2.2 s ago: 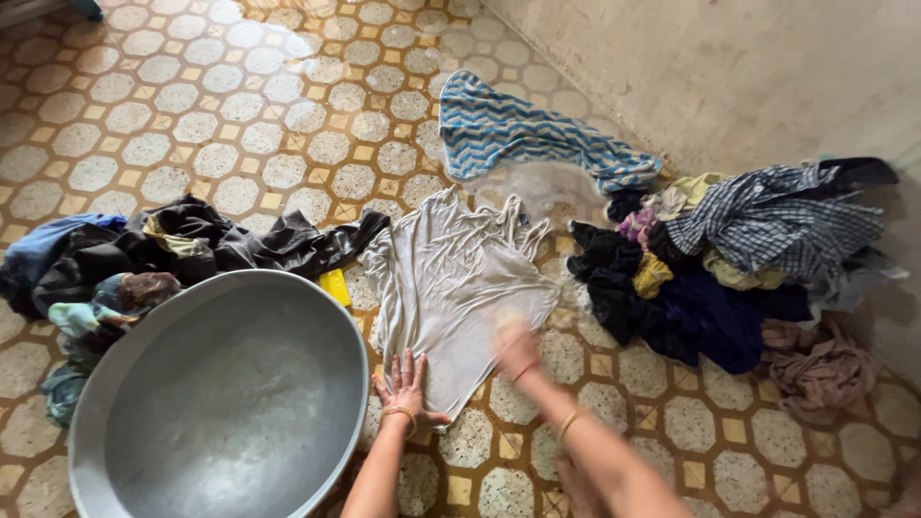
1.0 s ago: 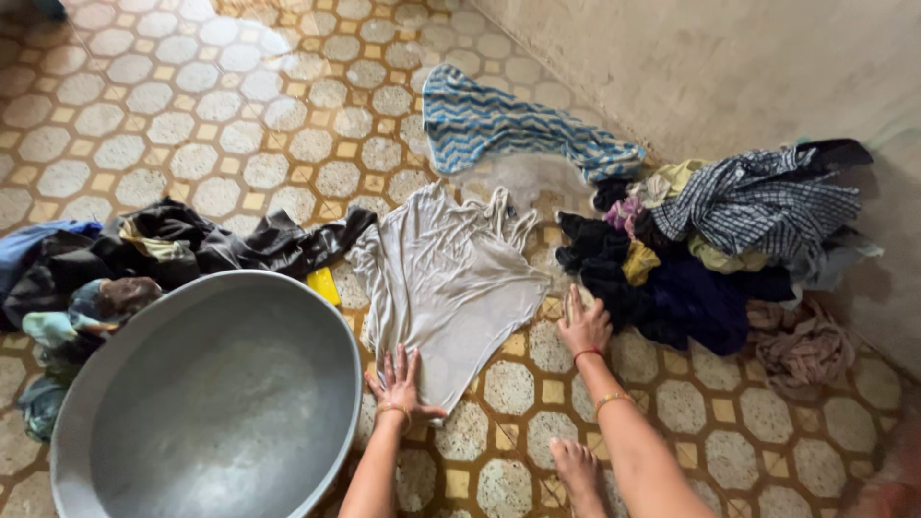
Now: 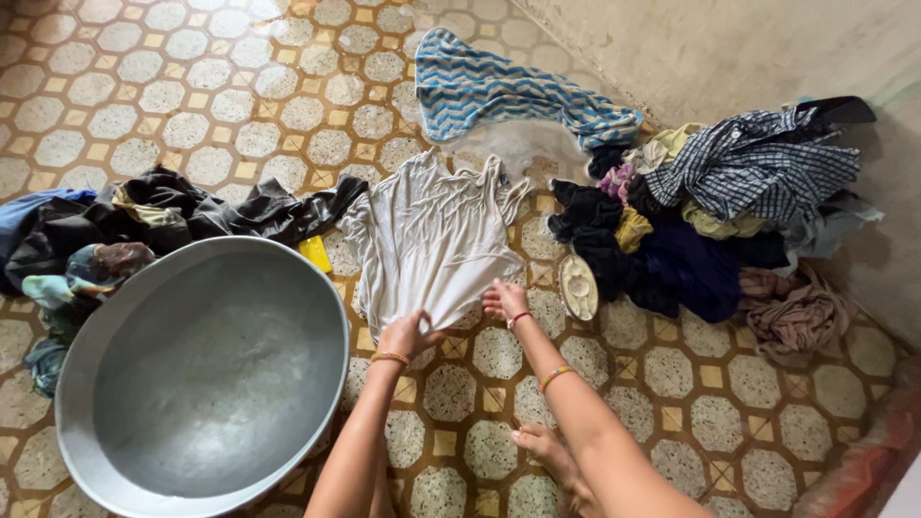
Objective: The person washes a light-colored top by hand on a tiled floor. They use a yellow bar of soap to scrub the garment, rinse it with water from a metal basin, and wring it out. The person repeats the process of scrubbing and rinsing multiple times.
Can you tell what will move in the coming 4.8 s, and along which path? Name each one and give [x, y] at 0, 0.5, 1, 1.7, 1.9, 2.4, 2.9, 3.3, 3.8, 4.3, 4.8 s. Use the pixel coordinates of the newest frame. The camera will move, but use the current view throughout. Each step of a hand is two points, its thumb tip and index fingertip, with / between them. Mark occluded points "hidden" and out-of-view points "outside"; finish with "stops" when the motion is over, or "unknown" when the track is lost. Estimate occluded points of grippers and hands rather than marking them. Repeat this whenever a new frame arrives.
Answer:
wet off-white tank top: [432, 242] [428, 239] [426, 241] [435, 247] [434, 247] [437, 257] [435, 256] [438, 261] [434, 266] [430, 267] [429, 279]
oval beige scrub brush: [577, 286] [577, 286] [577, 286] [577, 286] [577, 286] [570, 272] [467, 308] [485, 306] [549, 275] [527, 281] [489, 327]
left hand: [439, 339]/[426, 328] [410, 339]/[397, 335] [411, 339]/[397, 336] [414, 341]/[400, 337] [419, 347]/[399, 340] [435, 349]/[429, 346] [448, 353]/[452, 345] [459, 347]/[450, 341] [465, 349]/[468, 344] [504, 369]/[502, 328] [501, 404]/[507, 361]
right hand: [495, 279]/[489, 289] [498, 268]/[500, 257] [504, 248]/[511, 252] [496, 278]/[511, 292] [510, 298]/[513, 288] [548, 264]/[563, 256] [474, 304]/[458, 289] [478, 310]/[472, 314] [531, 283]/[537, 247] [518, 283]/[518, 284] [484, 305]/[471, 294]

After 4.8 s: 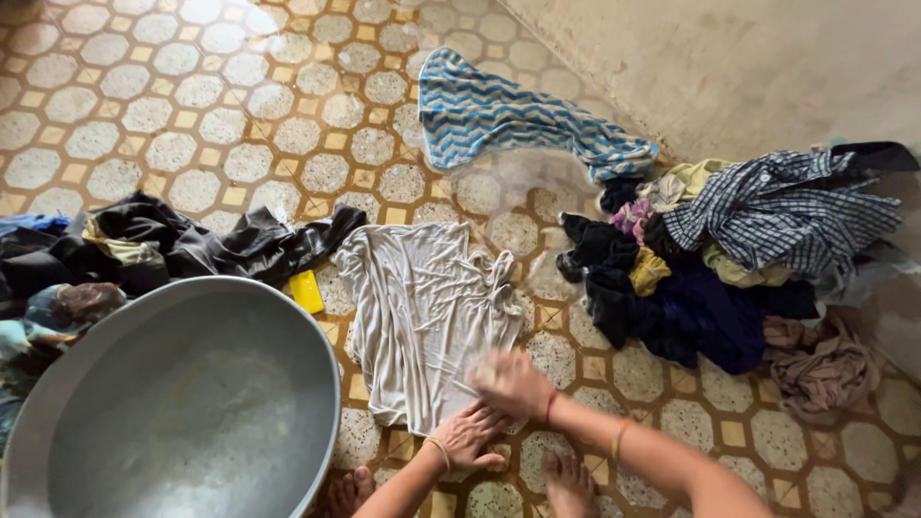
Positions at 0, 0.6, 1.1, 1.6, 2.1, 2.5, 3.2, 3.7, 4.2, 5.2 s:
wet off-white tank top: [429, 319] [425, 319] [431, 321] [429, 324] [425, 325] [428, 317] [425, 316] [419, 313] [423, 323] [435, 348]
oval beige scrub brush: [494, 376] [522, 285] [505, 267] [475, 257] [472, 288] [472, 288] [472, 288] [507, 273] [572, 301] [580, 313]
left hand: [507, 462]/[513, 409] [501, 466]/[508, 412] [509, 465]/[514, 408] [513, 467]/[517, 411] [521, 460]/[524, 405] [514, 449]/[515, 406] [502, 420]/[509, 401] [486, 406]/[476, 400] [513, 374]/[513, 368] [365, 296]/[347, 292]
right hand: [489, 348]/[474, 338] [511, 285]/[504, 261] [487, 283]/[478, 261] [448, 276]/[440, 245] [574, 305]/[584, 282] [581, 441]/[600, 402] [455, 270]/[475, 215] [488, 285]/[512, 259] [549, 306]/[571, 278] [465, 301]/[469, 291]

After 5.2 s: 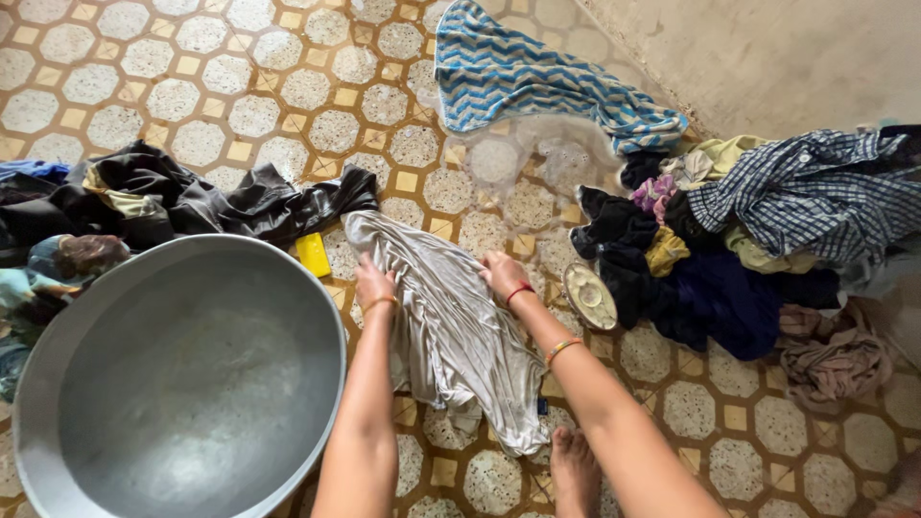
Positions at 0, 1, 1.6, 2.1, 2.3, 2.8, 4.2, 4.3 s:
wet off-white tank top: [449, 319] [460, 252] [457, 251] [448, 274] [448, 275] [447, 281] [446, 267] [444, 269]
left hand: [383, 263]/[364, 258] [432, 308]/[414, 274] [488, 362]/[475, 357] [450, 416]/[439, 410] [486, 387]/[478, 381] [499, 422]/[492, 405] [441, 278]/[419, 249] [452, 288]/[430, 258]
right hand: [481, 275]/[486, 265] [517, 291]/[526, 292] [518, 315]/[517, 308] [493, 429]/[507, 429] [498, 410]/[497, 400] [504, 404]/[504, 401] [498, 253]/[518, 223] [505, 252]/[522, 227]

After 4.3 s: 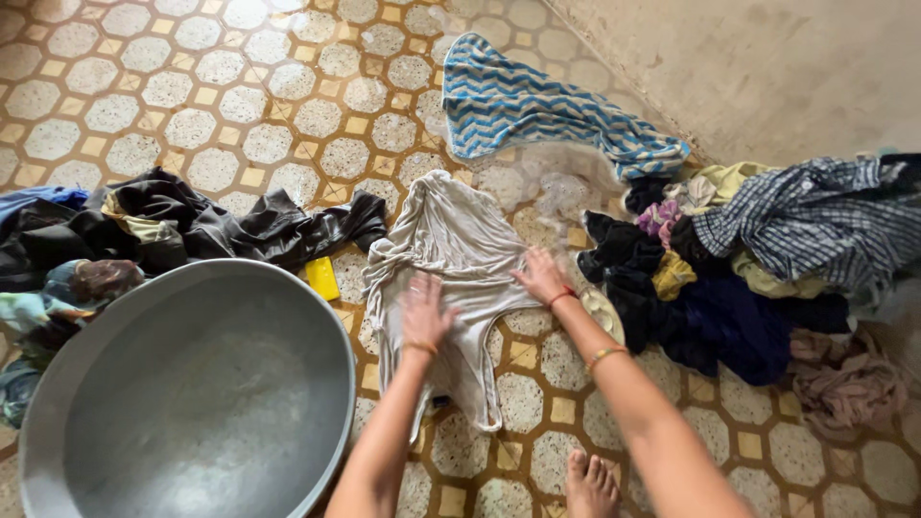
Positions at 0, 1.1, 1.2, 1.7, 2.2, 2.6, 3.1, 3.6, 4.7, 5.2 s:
wet off-white tank top: [452, 288] [453, 290] [452, 293] [452, 289] [458, 299] [462, 286] [462, 282] [465, 302] [461, 308] [463, 312]
oval beige scrub brush: [602, 319] [510, 328] [555, 272] [552, 266] [582, 258] [585, 293] stops
left hand: [459, 307]/[437, 277] [488, 428]/[496, 394] [486, 430]/[495, 397] [492, 420]/[498, 388] [497, 429]/[503, 398] [441, 373]/[427, 339] [508, 442]/[519, 399] [552, 461]/[523, 467] [540, 347]/[544, 327] [546, 382]/[556, 359]
right hand: [512, 272]/[528, 247] [503, 332]/[510, 324] [541, 268]/[558, 262] [537, 262]/[545, 259] [561, 263]/[571, 236] [566, 291]/[581, 259] [566, 293]/[580, 259] stops

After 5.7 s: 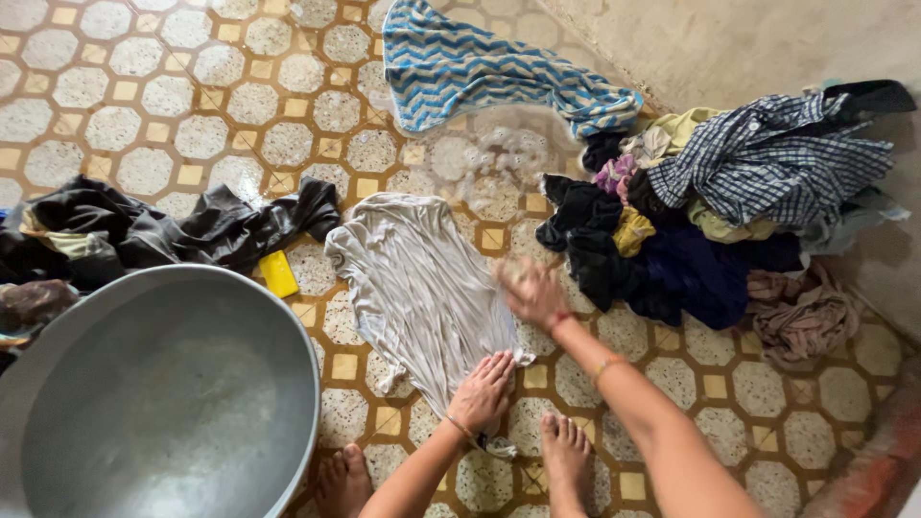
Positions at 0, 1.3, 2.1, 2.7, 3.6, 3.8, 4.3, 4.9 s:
wet off-white tank top: [424, 299] [437, 305] [429, 314] [441, 322] [424, 325] [432, 326] [453, 338] [458, 333]
oval beige scrub brush: [518, 279] [508, 277] [461, 338] [432, 297] [479, 285] [480, 283] [492, 279] [460, 327]
left hand: [510, 388]/[511, 358] [431, 376]/[420, 365] [507, 439]/[512, 398] [517, 452]/[516, 396] [318, 267]/[314, 272] [366, 254]/[364, 252] [467, 365]/[483, 348] [481, 402]/[483, 385]
right hand: [506, 291]/[498, 272] [488, 286]/[488, 252] [457, 362]/[439, 351] [428, 296]/[409, 292] [463, 291]/[463, 261] [465, 291]/[467, 262] [477, 284]/[485, 262] [447, 332]/[432, 322]

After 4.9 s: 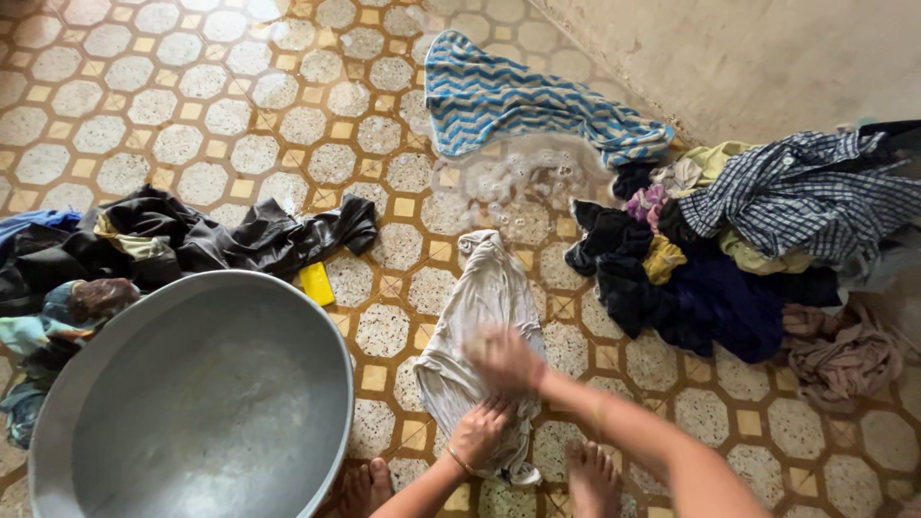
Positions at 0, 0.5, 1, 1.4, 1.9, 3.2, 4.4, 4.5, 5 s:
wet off-white tank top: [482, 353] [487, 347] [490, 360] [483, 386] [483, 378] [489, 374] [396, 56] [431, 109] [438, 218]
oval beige scrub brush: [486, 347] [543, 272] [568, 291] [487, 349] [500, 310] [598, 325] stops
left hand: [503, 424]/[505, 407] [489, 372]/[483, 364] [493, 331]/[492, 328] [500, 417]/[490, 411] [506, 413]/[494, 413] [505, 392]/[500, 390] [245, 86]/[247, 94] [291, 159]/[287, 146] [444, 435]/[437, 436]
right hand: [472, 351]/[459, 341] [518, 267]/[524, 241] [545, 288]/[553, 260] [482, 338]/[468, 323] [483, 318]/[474, 302] [509, 274]/[515, 259] [618, 36]/[624, 19] [602, 94]/[608, 78] [572, 243]/[570, 237]

